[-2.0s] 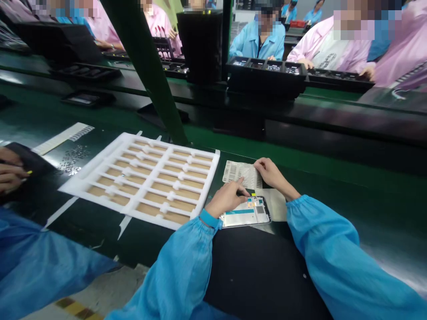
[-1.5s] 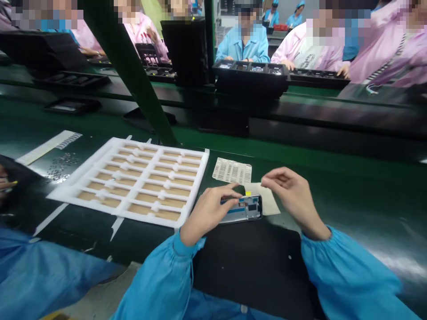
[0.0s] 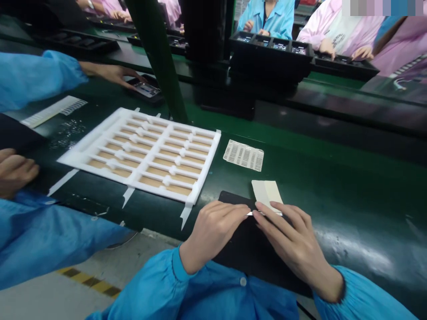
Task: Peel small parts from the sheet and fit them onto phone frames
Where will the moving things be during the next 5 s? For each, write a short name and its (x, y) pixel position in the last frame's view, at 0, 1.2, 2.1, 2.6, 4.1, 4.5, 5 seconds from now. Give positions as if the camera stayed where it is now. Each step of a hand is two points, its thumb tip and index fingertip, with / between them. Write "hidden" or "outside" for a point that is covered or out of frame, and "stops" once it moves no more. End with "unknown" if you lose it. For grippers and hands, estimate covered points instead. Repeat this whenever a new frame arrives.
phone frame with blue strips: (250, 214) (110, 161) (107, 151) (107, 151) (107, 151) (107, 151) hidden
cream backing sheet: (268, 196) (275, 194) (289, 202) (284, 198) (280, 193) (351, 184) hidden
left hand: (244, 216)/(250, 213) (102, 158)/(102, 155) (269, 219)/(241, 169) (291, 207)/(289, 188) (275, 185)/(272, 182) (263, 175)/(254, 174) unknown
right hand: (267, 227)/(253, 216) (281, 209)/(275, 193) (297, 204)/(299, 196) (283, 209)/(291, 182) (295, 213)/(286, 194) (386, 193)/(364, 195) unknown

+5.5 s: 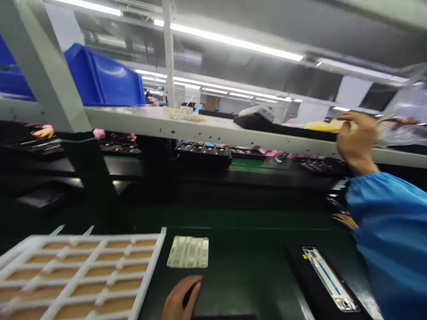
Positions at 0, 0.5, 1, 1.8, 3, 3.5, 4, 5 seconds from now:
phone frame with blue strips: (330, 279) (330, 279) (330, 279) (293, 260) outside outside outside outside
sheet of small parts: (188, 252) (191, 259) (189, 268) stops
shallow black tray: (327, 284) (327, 284) (327, 284) (327, 284) (212, 207) (202, 214) stops
left hand: (203, 286)/(204, 276) (199, 295)/(197, 273) (203, 301)/(202, 278) outside/(227, 284) (214, 305)/(215, 300) (214, 305)/(212, 305) (216, 309)/(211, 312) outside
right hand: (343, 123)/(334, 124) (210, 241)/(208, 243) (243, 244)/(241, 242) (304, 280)/(300, 270) (228, 219)/(224, 218) unknown

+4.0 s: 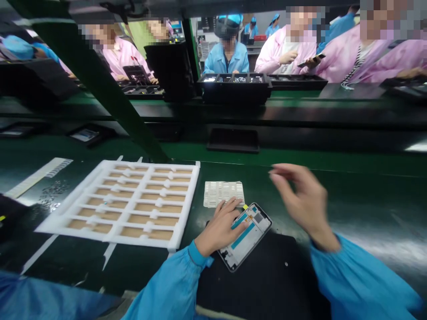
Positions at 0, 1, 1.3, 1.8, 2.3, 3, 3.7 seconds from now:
phone frame with blue strips: (244, 236) (246, 240) (260, 243) (261, 243) (267, 247) (271, 241) (273, 245)
left hand: (248, 224)/(243, 224) (253, 235)/(251, 237) (257, 245)/(263, 240) (254, 248)/(263, 247) (257, 250)/(266, 250) (259, 246)/(262, 241) (265, 248)/(265, 247)
right hand: (266, 180)/(265, 172) (273, 204)/(270, 200) (273, 242)/(268, 241) (266, 246)/(259, 241) (272, 249)/(267, 239) (280, 235)/(276, 234) (287, 245)/(268, 245)

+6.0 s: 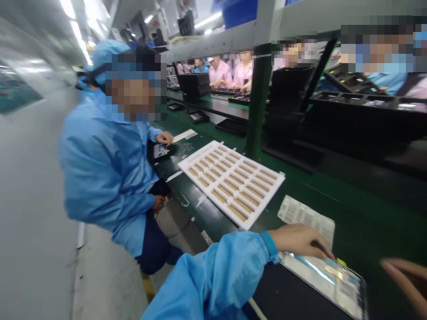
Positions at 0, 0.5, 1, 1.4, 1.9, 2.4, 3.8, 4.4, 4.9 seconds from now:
phone frame with blue strips: (324, 280) (323, 260) (318, 261) (326, 262) (395, 310) (359, 297) (356, 290) (283, 239) (198, 174)
left hand: (331, 262)/(336, 263) (322, 248)/(328, 252) (321, 250)/(328, 252) (327, 250)/(336, 254) (324, 279)/(344, 285) (316, 282)/(332, 289) (315, 278)/(330, 284) (261, 220)/(266, 222) (201, 172)/(196, 170)

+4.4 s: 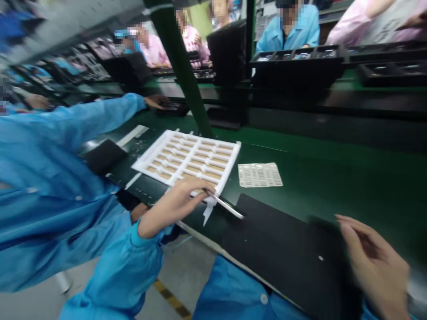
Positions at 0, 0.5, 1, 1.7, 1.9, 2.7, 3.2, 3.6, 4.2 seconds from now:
phone frame with blue strips: (220, 202) (148, 172) (157, 161) hidden hidden hidden hidden hidden hidden
phone frame with blue strips: hidden hidden hidden (405, 230) (312, 202) (273, 203) (274, 213) stops
shallow black tray: hidden hidden outside outside outside (287, 127) (271, 122) stops
left hand: (208, 193)/(215, 193) (150, 169)/(146, 169) (202, 183)/(208, 178) (330, 232)/(331, 218) (314, 204)/(314, 197) (275, 190)/(279, 191) (277, 200)/(278, 200) stops

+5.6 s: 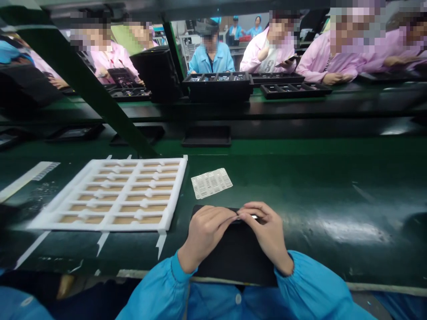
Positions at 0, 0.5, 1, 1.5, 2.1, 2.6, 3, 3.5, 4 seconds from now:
phone frame with blue strips: (238, 219) (242, 216) (242, 217) (241, 217) (218, 210) (216, 214) (218, 213) (220, 228) (217, 226)
left hand: (233, 217)/(236, 218) (236, 217)/(238, 218) (236, 218)/(239, 220) (234, 219)/(238, 214) (221, 196)/(224, 195) (216, 200)/(219, 201) (219, 205)/(224, 204) (215, 229)/(219, 225) (210, 229)/(218, 226)
right hand: (241, 213)/(246, 206) (253, 217)/(253, 220) (254, 220)/(251, 221) (257, 221)/(243, 217) (220, 172)/(218, 175) (217, 166)/(220, 169) (231, 179)/(237, 177) (228, 225)/(221, 211) (229, 227)/(218, 223)

